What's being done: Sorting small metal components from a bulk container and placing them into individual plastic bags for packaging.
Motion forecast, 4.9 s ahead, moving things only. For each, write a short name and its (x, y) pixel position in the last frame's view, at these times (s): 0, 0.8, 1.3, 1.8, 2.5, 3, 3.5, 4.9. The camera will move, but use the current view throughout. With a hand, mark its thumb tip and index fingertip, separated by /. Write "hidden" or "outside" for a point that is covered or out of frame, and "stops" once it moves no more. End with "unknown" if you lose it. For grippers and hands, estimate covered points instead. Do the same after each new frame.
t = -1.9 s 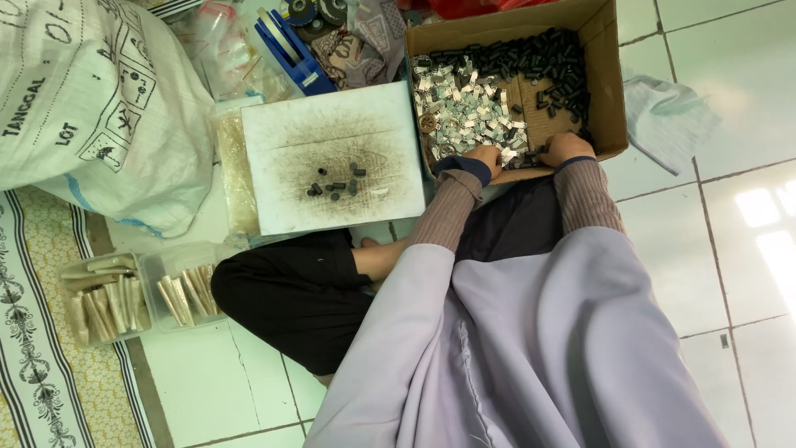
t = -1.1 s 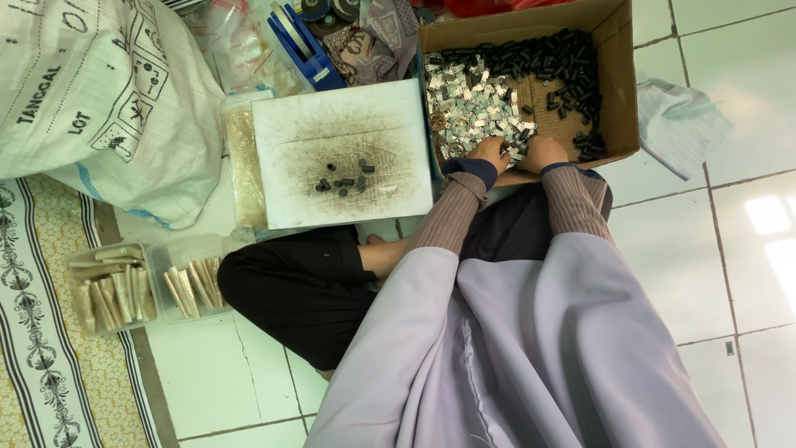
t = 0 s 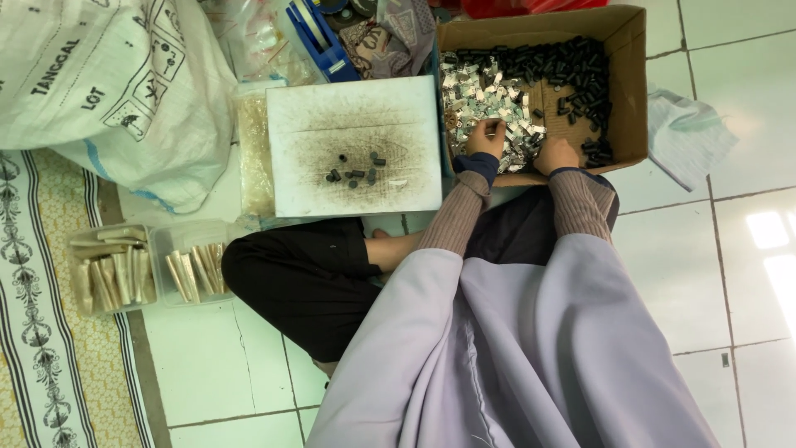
left hand: (502, 120)/(500, 121) (487, 143)/(485, 137) (366, 188)/(359, 184) (436, 178)/(427, 165) (507, 158)/(503, 164) (511, 134)/(505, 124) (513, 127)/(515, 124) (343, 183)/(341, 172)
right hand: (540, 158)/(549, 155) (545, 126)/(548, 123) (392, 182)/(391, 176) (545, 117)/(548, 110) (547, 157)/(552, 153) (543, 153)/(552, 152) (542, 136)/(543, 122) (404, 155)/(399, 135)

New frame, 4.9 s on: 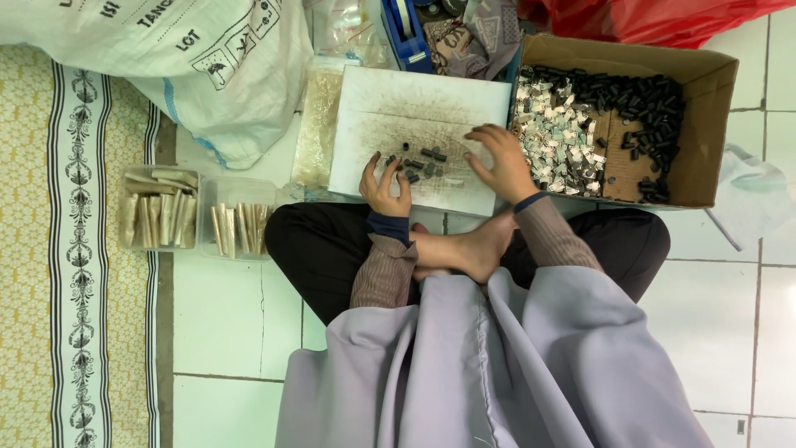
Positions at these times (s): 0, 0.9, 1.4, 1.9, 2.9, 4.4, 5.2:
left hand: (399, 170)/(402, 158) (542, 176)/(544, 171) (570, 153)/(567, 152) (567, 151)/(559, 152) (453, 148)/(444, 144) (544, 169)/(550, 166) (552, 135)/(553, 133)
right hand: (466, 153)/(465, 133) (601, 178)/(606, 163) (586, 161)/(590, 147) (588, 170)/(587, 159) (541, 140)/(549, 134) (597, 181)/(595, 175) (603, 136)/(606, 126)

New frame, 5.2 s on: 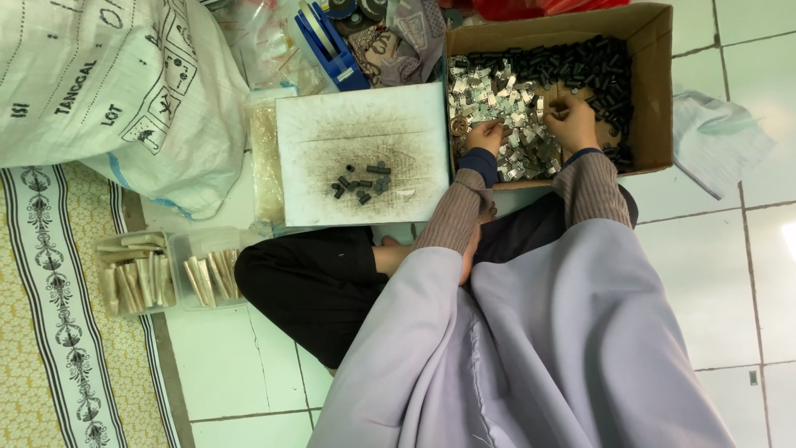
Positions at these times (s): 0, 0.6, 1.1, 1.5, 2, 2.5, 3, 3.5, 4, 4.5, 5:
clear plastic bag: hidden hidden hidden hidden hidden (289, 134) (266, 133) (234, 131) (293, 157) (303, 167) (315, 164)
bunch of small black cylindrical parts: (361, 182) (361, 182) (361, 182) (363, 173) (360, 165) (358, 170) (353, 173) (353, 173) (353, 173) (353, 173) (367, 167)
left hand: (501, 123)/(502, 121) (468, 164)/(473, 154) (350, 188)/(352, 181) (353, 173)/(327, 155) (369, 164)/(348, 139) (300, 187)/(288, 167) (272, 166)/(267, 162) (236, 180)/(233, 173) (322, 182)/(319, 181) (329, 189)/(325, 187) (336, 181)/(329, 178)
right hand: (549, 116)/(550, 105) (523, 119)/(524, 109) (387, 176)/(381, 163) (368, 196)/(374, 140) (365, 181)/(354, 138) (360, 177)/(360, 135) (367, 159)/(372, 125) (378, 154)/(381, 126) (336, 184)/(329, 159) (335, 180)/(331, 155) (364, 175)/(360, 163)

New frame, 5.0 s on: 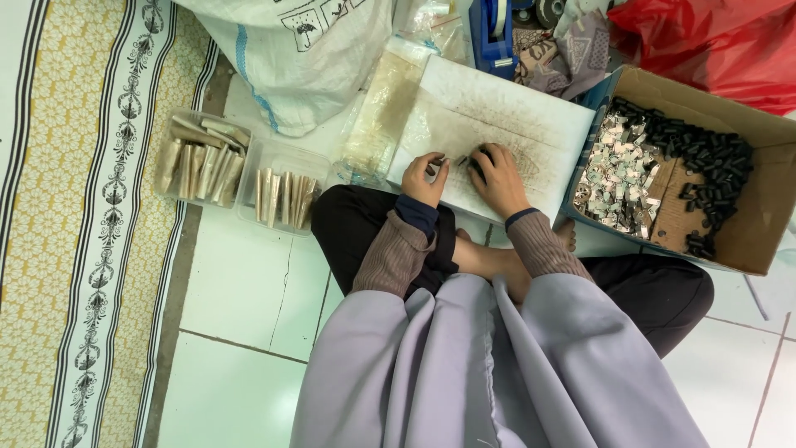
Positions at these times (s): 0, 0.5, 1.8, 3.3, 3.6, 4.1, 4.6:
clear plastic bag: (435, 134) (431, 134) (454, 140) (405, 120) (421, 114) (420, 112) (437, 117)
bunch of small black cylindrical parts: (480, 161) (493, 147) (472, 148) hidden hidden hidden hidden
left hand: (446, 159)/(441, 154) (453, 161)/(447, 156) (457, 156)/(448, 143) (378, 118)/(379, 120) (396, 113)/(397, 112) (386, 100)/(385, 99) (402, 103)/(401, 101)
right hand: (470, 167)/(473, 153) (492, 132)/(495, 134) (470, 132)/(477, 136) (470, 146)/(457, 140) (490, 124)/(497, 95) (505, 107)/(494, 92) (482, 163)/(476, 162)

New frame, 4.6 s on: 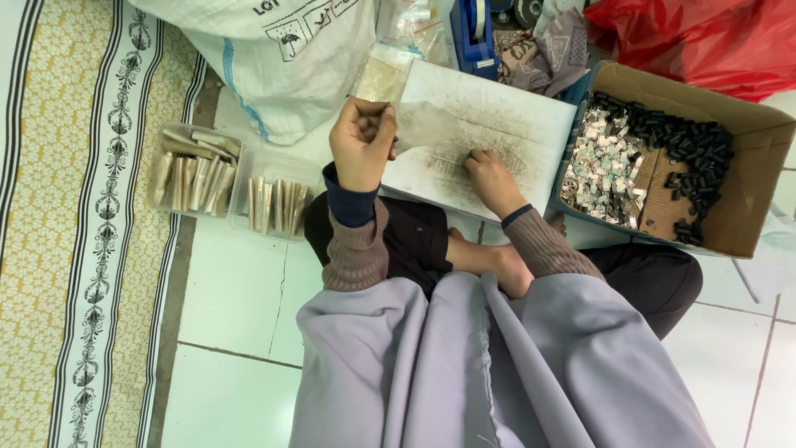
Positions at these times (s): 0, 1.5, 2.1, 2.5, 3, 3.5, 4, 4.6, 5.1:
clear plastic bag: (425, 126) (443, 131) (469, 124) (465, 135) (418, 139) (477, 139) (466, 153) (463, 153) (459, 166)
bunch of small black cylindrical parts: hidden hidden hidden hidden hidden hidden hidden (442, 182) (471, 176)
left hand: (390, 113)/(389, 111) (416, 117)/(415, 115) (449, 129)/(449, 126) (458, 128)/(458, 125) (388, 103)/(381, 103) (448, 128)/(447, 126) (461, 138)/(459, 139) (429, 126)/(427, 125) (458, 134)/(456, 131)
right hand: (474, 167)/(468, 166) (491, 189)/(481, 182) (509, 158)/(508, 147) (482, 133)/(472, 124) (497, 197)/(482, 176) (498, 189)/(493, 178) (478, 149)/(473, 139) (566, 121)/(550, 98) (460, 190)/(455, 167)

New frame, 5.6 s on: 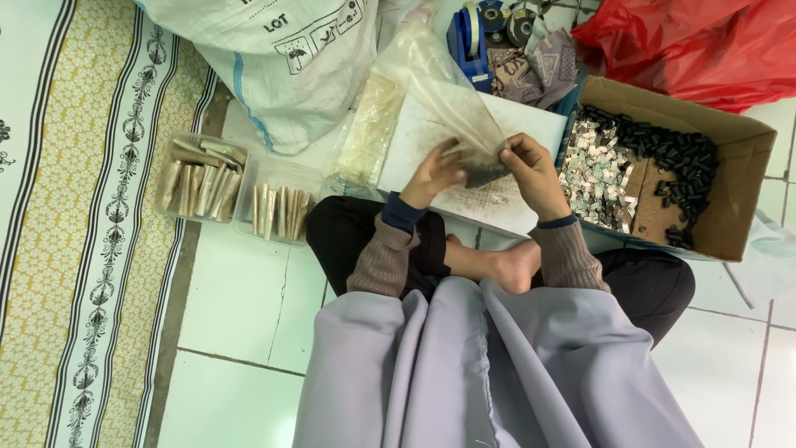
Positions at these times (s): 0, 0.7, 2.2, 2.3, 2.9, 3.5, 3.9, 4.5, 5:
clear plastic bag: (463, 122) (490, 115) (486, 158) (480, 164) (471, 199) (509, 143) (489, 114) (485, 151) (510, 148)
bunch of small black cylindrical parts: (483, 175) (481, 172) (487, 162) (488, 167) (488, 190) (489, 210) (484, 158) (485, 162) (498, 183)
left hand: (469, 173)/(458, 134) (461, 163)/(463, 154) (452, 156)/(456, 141) (463, 165)/(434, 124) (482, 173)/(485, 170) (476, 192)/(482, 181) (470, 160)/(467, 133) (478, 173)/(476, 155) (484, 196)/(485, 174)
right hand: (502, 151)/(501, 154) (497, 167)/(491, 166) (525, 162)/(521, 155) (516, 169)/(512, 165) (499, 190)/(492, 187) (550, 150)/(540, 150) (499, 170)/(489, 157) (516, 167)/(507, 146) (530, 164)/(544, 109)

